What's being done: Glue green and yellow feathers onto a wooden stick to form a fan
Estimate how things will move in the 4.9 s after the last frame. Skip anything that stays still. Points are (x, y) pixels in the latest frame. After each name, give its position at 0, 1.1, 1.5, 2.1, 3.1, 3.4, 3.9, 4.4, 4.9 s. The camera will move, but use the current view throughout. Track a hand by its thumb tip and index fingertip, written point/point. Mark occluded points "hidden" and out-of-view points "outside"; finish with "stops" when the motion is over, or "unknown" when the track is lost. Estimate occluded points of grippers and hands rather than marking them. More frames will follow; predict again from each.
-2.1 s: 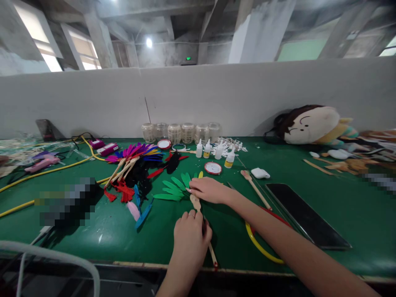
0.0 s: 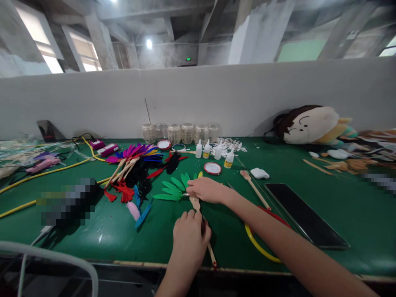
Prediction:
right hand: (189, 193)/(193, 196) (227, 163)/(237, 173) (228, 173)/(241, 176) outside (208, 167)/(210, 168) (208, 168)/(209, 168) (209, 169)/(210, 171) (210, 164)/(213, 168) (210, 168)/(210, 168)

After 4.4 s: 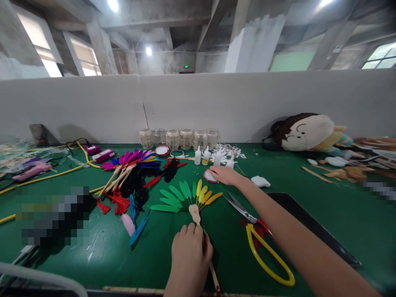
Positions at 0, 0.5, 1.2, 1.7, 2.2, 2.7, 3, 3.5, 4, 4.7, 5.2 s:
left hand: (202, 234)/(203, 239) (202, 235)/(203, 237) (202, 235)/(203, 240) (202, 235)/(203, 239) (203, 235)/(203, 240) (202, 236)/(203, 238) (199, 229)/(202, 233) (171, 210)/(181, 194) stops
right hand: (210, 172)/(212, 176) (209, 176)/(209, 176) (209, 176)/(211, 180) (211, 170)/(216, 175) (214, 164)/(219, 171) (195, 185)/(206, 191) (188, 190)/(201, 201) (171, 208)/(183, 223) (169, 212)/(182, 227) (181, 227)/(176, 230) (185, 226)/(178, 226)

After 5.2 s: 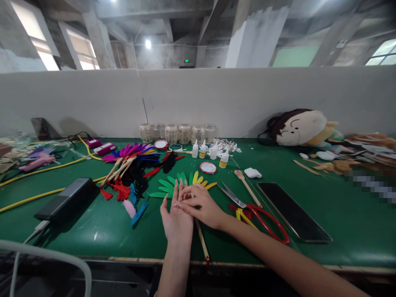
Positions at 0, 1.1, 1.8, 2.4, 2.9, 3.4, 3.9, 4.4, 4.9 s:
left hand: (170, 195)/(176, 181) (173, 202)/(178, 180) (172, 195)/(172, 184) (163, 197)/(164, 187) (163, 197)/(165, 188) (164, 197)/(166, 190) (164, 198)/(166, 189) (174, 197)/(176, 186) (179, 199)/(181, 193)
right hand: (181, 207)/(175, 207) (188, 192)/(181, 194) (202, 172)/(200, 181) (187, 187)/(193, 194) (185, 189)/(191, 195) (185, 187)/(193, 194) (188, 182)/(189, 184) (186, 180)/(190, 184) (177, 200)/(181, 199)

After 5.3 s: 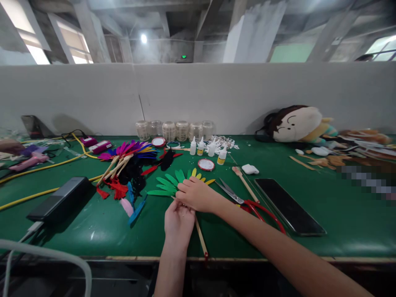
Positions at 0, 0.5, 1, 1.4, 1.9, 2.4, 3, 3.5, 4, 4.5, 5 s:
left hand: (180, 196)/(183, 191) (182, 195)/(183, 190) (167, 193)/(172, 179) (159, 193)/(169, 177) (163, 194)/(171, 178) (164, 194)/(170, 178) (169, 194)/(172, 179) (163, 194)/(171, 180) (160, 195)/(169, 180) (162, 194)/(169, 178) (159, 194)/(169, 177)
right hand: (179, 199)/(182, 199) (182, 198)/(186, 198) (183, 201)/(187, 200) (178, 210)/(182, 205) (178, 213)/(181, 212) (176, 203)/(182, 207) (172, 219)/(174, 213) (173, 214)/(174, 213) (175, 213)/(176, 210) (179, 206)/(183, 211) (177, 207)/(181, 208)

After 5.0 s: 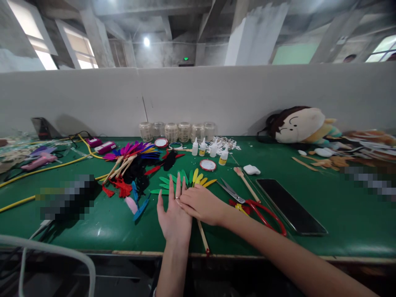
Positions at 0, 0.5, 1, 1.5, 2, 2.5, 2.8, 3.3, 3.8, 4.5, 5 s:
right hand: (180, 205)/(184, 206) (183, 211)/(189, 199) (181, 206)/(187, 201) (179, 211)/(182, 208) (179, 208)/(189, 212) (179, 203)/(184, 209) (188, 186)/(193, 193) (187, 185)/(193, 191) (185, 185)/(191, 191) (184, 186)/(192, 188) (184, 184)/(192, 187)

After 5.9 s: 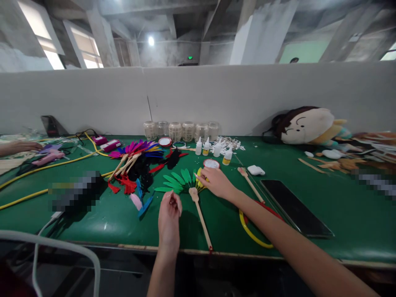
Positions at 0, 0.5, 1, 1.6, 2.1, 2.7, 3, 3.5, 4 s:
left hand: (170, 192)/(173, 202) (162, 191)/(156, 195) (158, 194)/(157, 196) (193, 190)/(189, 193) (194, 185)/(189, 189) (195, 187)/(189, 192) (194, 186)/(188, 191) (187, 180)/(182, 185) (186, 176)/(181, 184)
right hand: (197, 176)/(204, 181) (203, 179)/(208, 186) (202, 182)/(206, 187) (205, 179)/(209, 184) (206, 181)/(209, 185) (205, 182)/(208, 186) (204, 183)/(208, 188) (204, 183)/(208, 188) (213, 172)/(216, 178)

